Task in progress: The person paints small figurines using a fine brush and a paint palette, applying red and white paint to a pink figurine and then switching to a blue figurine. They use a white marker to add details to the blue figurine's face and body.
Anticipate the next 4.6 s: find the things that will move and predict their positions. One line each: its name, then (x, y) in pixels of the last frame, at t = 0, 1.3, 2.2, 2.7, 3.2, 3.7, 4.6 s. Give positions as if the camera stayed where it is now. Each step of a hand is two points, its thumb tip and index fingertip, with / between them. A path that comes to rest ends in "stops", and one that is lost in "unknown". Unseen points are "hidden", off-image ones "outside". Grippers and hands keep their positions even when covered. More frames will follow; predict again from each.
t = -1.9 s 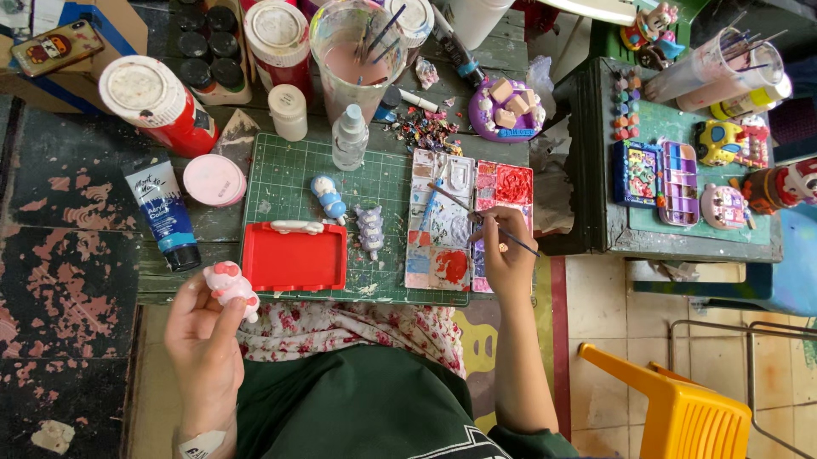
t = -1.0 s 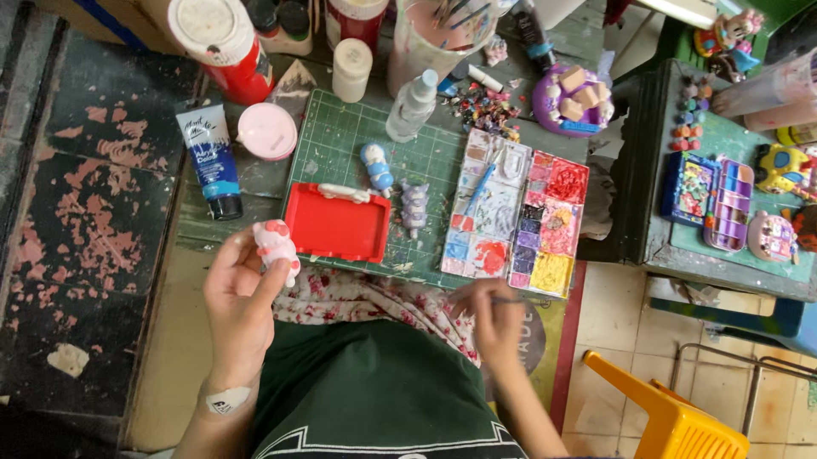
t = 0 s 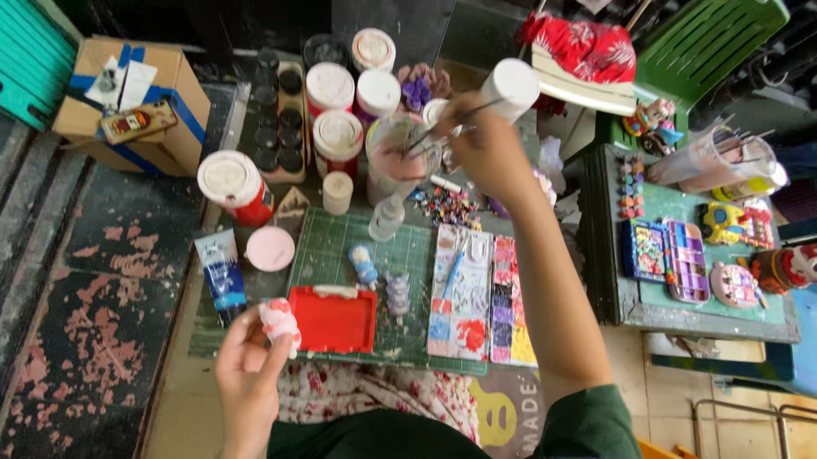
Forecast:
pink and red figurine: (280, 324) (301, 308) stops
dark blue paintbrush: (453, 124) (422, 147) (414, 124) (424, 135) (420, 122) (451, 95) (417, 125)
left hand: (286, 337)/(267, 304) (309, 315)/(293, 282) stops
right hand: (443, 131)/(444, 117) (436, 135)/(426, 129) (424, 99)/(433, 94) (434, 118)/(431, 107) (441, 103)/(446, 98) (468, 80)/(478, 68) (437, 109)/(442, 97)

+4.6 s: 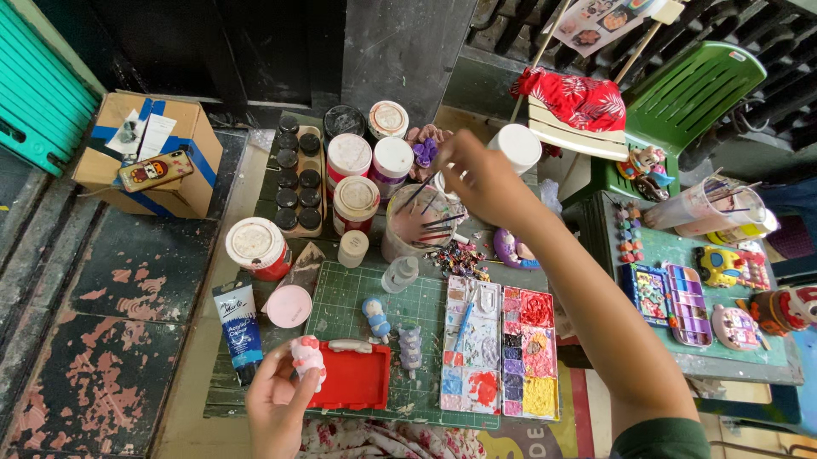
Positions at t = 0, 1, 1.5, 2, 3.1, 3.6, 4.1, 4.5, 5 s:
pink and red figurine: (308, 358) (316, 348) (252, 370) (262, 377) (373, 403) (379, 411) stops
dark blue paintbrush: (425, 186) (472, 189) (404, 439) (383, 429) (497, 447) outside outside stops
left hand: (316, 368)/(302, 335) (321, 362)/(310, 332) (263, 383)/(245, 355) (273, 389)/(253, 360) (383, 424)/(366, 384) (391, 425)/(369, 392) stops
right hand: (444, 172)/(449, 161) (499, 181)/(502, 167) (418, 434)/(415, 435) (380, 431)/(385, 425) (469, 428)/(484, 422) (436, 444)/(443, 439) (431, 444)/(439, 437) (429, 446)/(437, 439) (427, 450)/(434, 445)

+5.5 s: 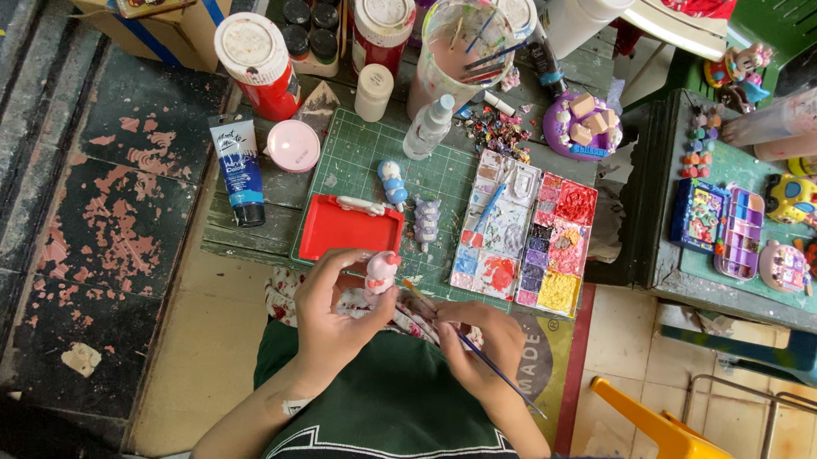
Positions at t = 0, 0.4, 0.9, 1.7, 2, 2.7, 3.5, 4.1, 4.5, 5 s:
pink and red figurine: (382, 272) (383, 274) (384, 273) (385, 275) (380, 265) (349, 261) (347, 262) (337, 261) (369, 278) (381, 282)
dark blue paintbrush: (475, 349) (467, 348) (467, 349) (477, 339) (498, 327) (542, 306) (568, 303) (549, 299) (457, 333) (451, 325)
left hand: (393, 290)/(372, 252) (390, 290)/(372, 252) (390, 289)/(375, 253) (392, 294)/(382, 253) (386, 284)/(376, 243) (353, 278)/(350, 241) (350, 277)/(343, 239) (342, 277)/(334, 240) (374, 300)/(367, 258) (386, 306)/(379, 260)
right hand: (443, 320)/(451, 316) (432, 318)/(441, 314) (431, 320)/(439, 314) (446, 314)/(448, 310) (469, 305)/(476, 299) (521, 293)/(527, 289) (552, 291)/(552, 293) (525, 285)/(532, 283) (437, 321)/(452, 317) (440, 320)/(450, 314)

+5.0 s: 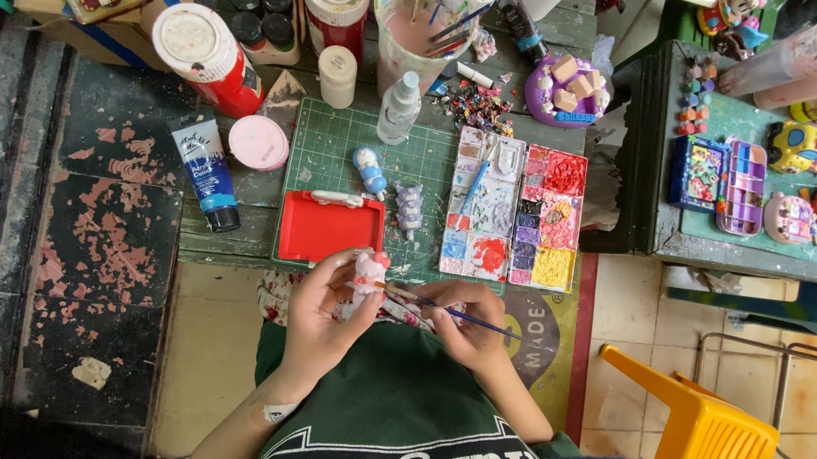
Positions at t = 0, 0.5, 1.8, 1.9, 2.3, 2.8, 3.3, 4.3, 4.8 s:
pink and red figurine: (370, 274) (372, 277) (339, 257) (324, 255) (259, 252) (280, 249) (277, 249) (317, 251) (358, 264)
dark blue paintbrush: (448, 310) (449, 307) (539, 78) outside outside outside (456, 30) stops
thin light blue paintbrush: (437, 11) (437, 11) hidden hidden hidden hidden outside (562, 190) (460, 298)
left hand: (377, 298)/(367, 252) (382, 298)/(372, 253) (347, 278)/(337, 236) (331, 276)/(319, 235) (270, 265)/(249, 226) (287, 265)/(269, 225) (287, 264)/(267, 226) (328, 269)/(309, 230) (370, 287)/(349, 245)
right hand: (436, 306)/(446, 299) (441, 303)/(452, 297) (550, 89)/(547, 78) (492, 11)/outside outside outside outside (595, 177)/(574, 173) (465, 294)/(469, 289)

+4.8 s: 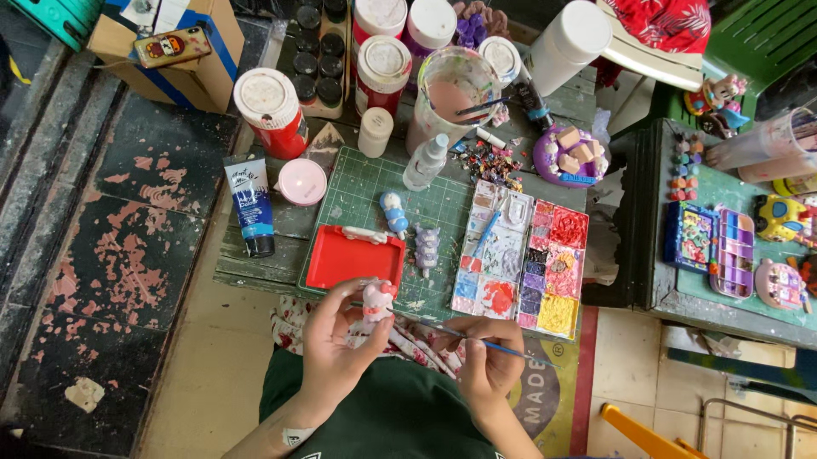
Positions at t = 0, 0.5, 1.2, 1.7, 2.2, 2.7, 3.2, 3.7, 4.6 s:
pink and red figurine: (378, 301) (382, 303) (383, 304) (382, 304) (381, 305) (382, 305) (382, 305) (383, 305) (346, 287)
thin light blue paintbrush: (472, 339) (477, 330) (482, 330) (484, 332) (486, 329) (484, 335) (483, 340) (481, 341) (458, 349)
left hand: (387, 323)/(371, 282) (392, 325)/(375, 284) (393, 326)/(380, 284) (391, 327)/(376, 285) (391, 328)/(376, 286) (391, 329)/(376, 287) (392, 328)/(377, 286) (393, 326)/(379, 285) (353, 307)/(342, 268)
right hand: (475, 337)/(479, 332) (476, 325)/(478, 322) (479, 324)/(481, 321) (481, 324)/(483, 321) (483, 323)/(484, 320) (479, 325)/(480, 323) (476, 333)/(479, 329) (474, 336)/(479, 332) (441, 319)/(434, 315)

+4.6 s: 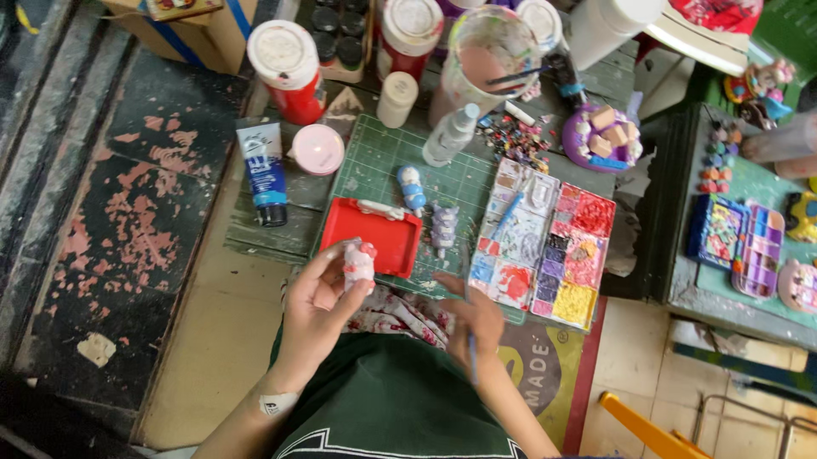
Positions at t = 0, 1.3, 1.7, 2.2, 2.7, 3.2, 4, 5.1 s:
pink and red figurine: (359, 264) (347, 295) (345, 299) (348, 296) (350, 294) (299, 274) (379, 287) (336, 280)
thin light blue paintbrush: (470, 334) (421, 305) (421, 309) (413, 312) (411, 313) (396, 311) (594, 327) (600, 310)
left hand: (365, 285)/(355, 244) (352, 312)/(344, 285) (352, 314)/(344, 287) (358, 311)/(341, 283) (359, 309)/(344, 286) (310, 288)/(290, 261) (386, 307)/(375, 269) (342, 297)/(330, 261)
right hand: (454, 303)/(447, 298) (368, 305)/(406, 303) (367, 309)/(408, 308) (371, 307)/(402, 313) (375, 308)/(400, 317) (350, 326)/(385, 318) (584, 318)/(585, 315) (582, 294)/(573, 297)

